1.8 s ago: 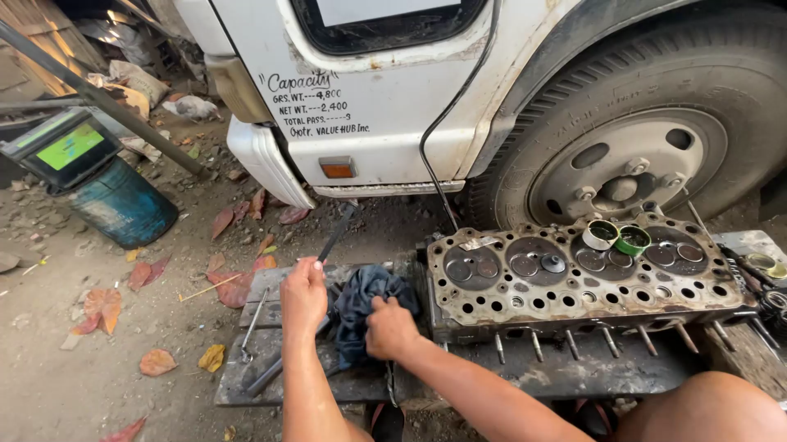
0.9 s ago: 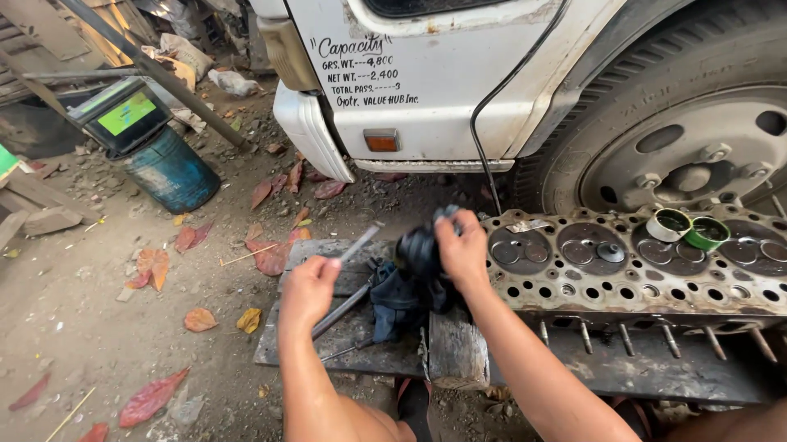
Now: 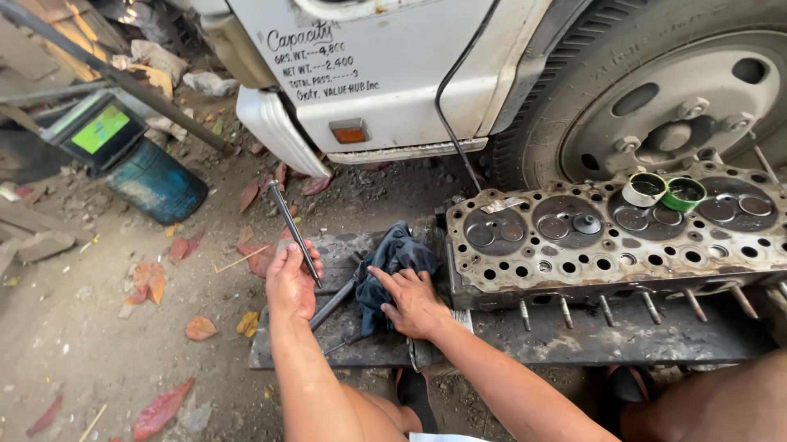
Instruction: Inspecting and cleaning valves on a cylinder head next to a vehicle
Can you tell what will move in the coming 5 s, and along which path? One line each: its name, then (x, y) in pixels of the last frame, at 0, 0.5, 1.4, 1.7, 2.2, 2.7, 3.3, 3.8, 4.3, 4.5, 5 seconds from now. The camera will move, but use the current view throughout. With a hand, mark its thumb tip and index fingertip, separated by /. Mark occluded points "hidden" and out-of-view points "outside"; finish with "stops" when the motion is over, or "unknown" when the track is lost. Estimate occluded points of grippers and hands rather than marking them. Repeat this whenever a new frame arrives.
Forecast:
long dark metal bolt: (295, 235) (339, 218) (362, 212) (331, 266) hidden hidden (288, 274) (239, 254) (314, 222) (321, 266) (331, 282)
left hand: (294, 243)/(306, 242) (336, 226)/(346, 227) (350, 238)/(350, 245) (322, 279)/(316, 284) (313, 294)/(308, 298) (311, 314)/(310, 320) (292, 284)/(299, 284) (261, 250)/(249, 251) (318, 236)/(315, 229) (316, 276)/(316, 273) (317, 297)/(312, 290)
right hand: (385, 309)/(375, 269) (382, 312)/(380, 273) (393, 320)/(375, 283) (495, 268)/(477, 245) (593, 247)/(585, 227) (592, 241)/(589, 216) (586, 243)/(587, 223) (579, 245)/(584, 233) (577, 247)/(584, 233) (578, 247)/(585, 233) (609, 242)/(591, 231)

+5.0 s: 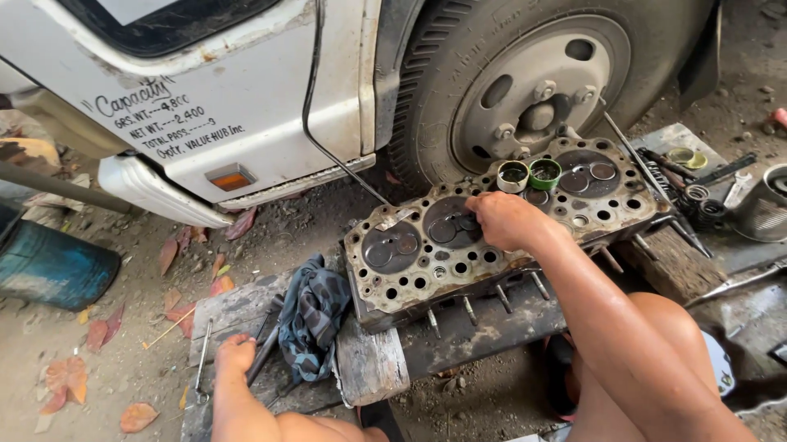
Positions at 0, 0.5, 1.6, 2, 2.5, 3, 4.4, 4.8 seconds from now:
long dark metal bolt: (264, 323) (250, 352) stops
left hand: (253, 342)/(247, 337) (251, 301)/(253, 296) (385, 272)/(389, 263) (380, 273)/(386, 264) (385, 267)/(391, 258) (386, 269)/(394, 259) (473, 230)/(462, 228) (481, 221)/(476, 218)
right hand: (491, 225)/(477, 217) (485, 223)/(484, 213) (469, 224)/(478, 213) (468, 218)/(494, 220) (466, 224)/(486, 220) (463, 227)/(478, 223) (526, 169)/(529, 177) (508, 187)/(510, 186)

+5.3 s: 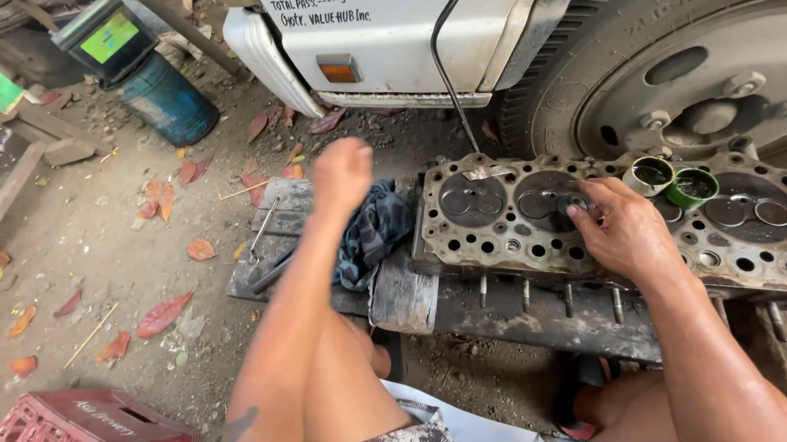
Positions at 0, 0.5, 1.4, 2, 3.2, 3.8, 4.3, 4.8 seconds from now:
long dark metal bolt: (305, 238) (309, 233) (347, 239) (404, 257) (465, 199) (479, 214) stops
left hand: (363, 153)/(362, 148) (292, 244)/(291, 242) (397, 247)/(380, 231) (404, 255)/(424, 263) (424, 214)/(437, 216) (432, 217)/(443, 230) (433, 217)/(444, 231) (437, 222)/(445, 228)
right hand: (577, 212)/(580, 189) (558, 215)/(565, 197) (558, 223)/(562, 207) (572, 220)/(575, 209) (580, 220)/(586, 212) (590, 223)/(595, 220) (588, 223)/(588, 220) (583, 223)/(585, 217)

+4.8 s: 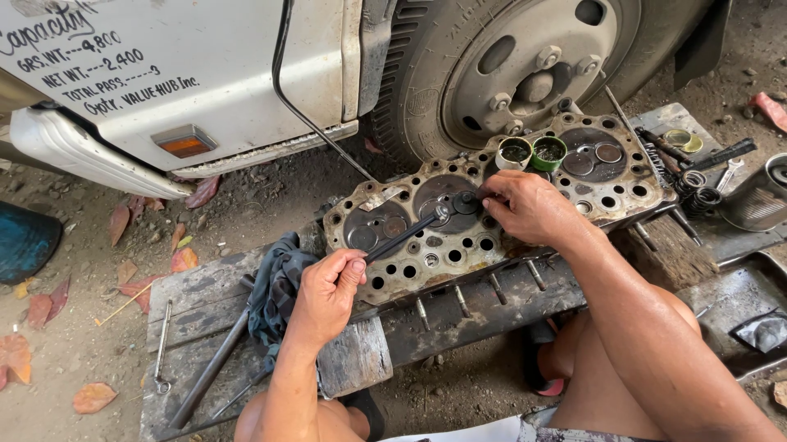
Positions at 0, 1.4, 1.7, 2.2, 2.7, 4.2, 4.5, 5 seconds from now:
long dark metal bolt: (400, 238) (130, 267) (129, 271) (134, 271) (136, 266) (427, 274) (426, 271) (423, 268)
left hand: (361, 260)/(371, 263) (214, 273)/(209, 258) (211, 271)/(211, 258) (212, 271)/(211, 258) (214, 270)/(214, 258) (378, 279)/(385, 280) stops

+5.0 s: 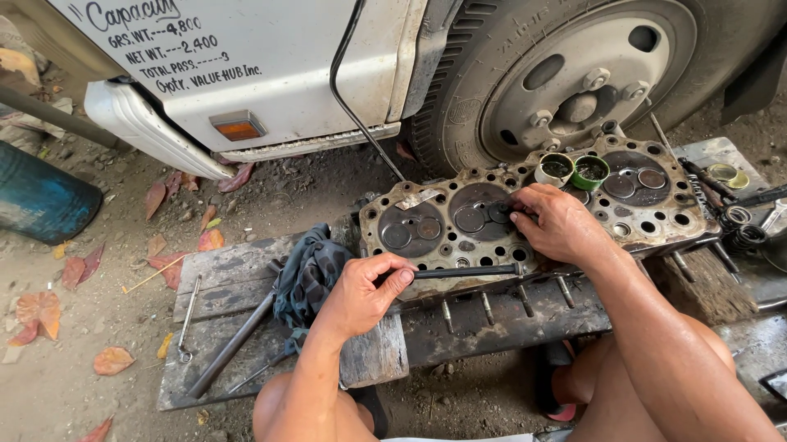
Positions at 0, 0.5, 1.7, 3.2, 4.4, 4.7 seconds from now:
long dark metal bolt: (457, 273) (458, 271) (432, 223) (471, 230) (240, 336) (250, 334)
left hand: (410, 272)/(417, 274) (411, 272)/(415, 275) (394, 256)/(404, 241) (431, 250)/(439, 237) (204, 361)/(206, 356) (226, 367)/(227, 363)
right hand: (516, 221)/(517, 212) (517, 223)/(517, 212) (521, 220)/(521, 200) (523, 220)/(529, 209) (502, 210)/(512, 195) (498, 207)/(509, 194)

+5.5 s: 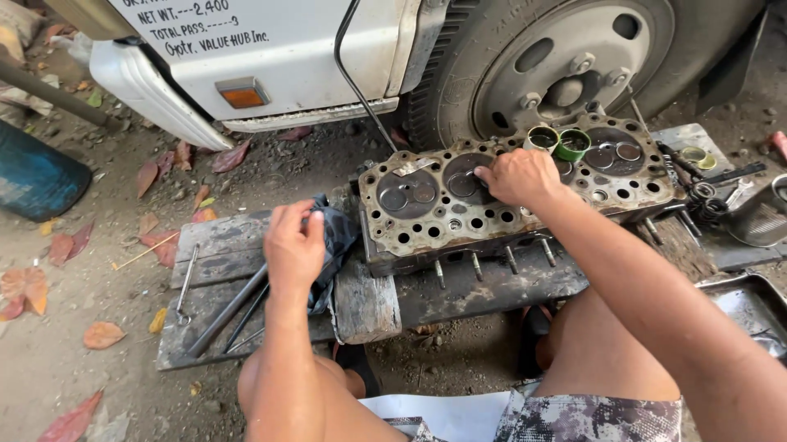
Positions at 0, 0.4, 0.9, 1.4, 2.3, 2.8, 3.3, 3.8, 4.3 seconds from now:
engine valve with dark rubber suction cup: (482, 180) (480, 181) (474, 183) (476, 178) (490, 191) (484, 197) (483, 199) (485, 194) (486, 193)
left hand: (320, 215)/(316, 204) (348, 201)/(347, 188) (370, 202)/(373, 192) (449, 206)/(452, 190) (497, 173)/(481, 185) (478, 185)/(476, 180) (488, 197)/(478, 187) (491, 193)/(477, 186) (491, 191)/(476, 184)
right hand: (482, 172)/(503, 182) (482, 179)/(503, 188) (479, 175)/(500, 189) (477, 169)/(500, 181) (562, 102)/(572, 91) (571, 107)/(581, 91) (555, 107)/(562, 95) stops

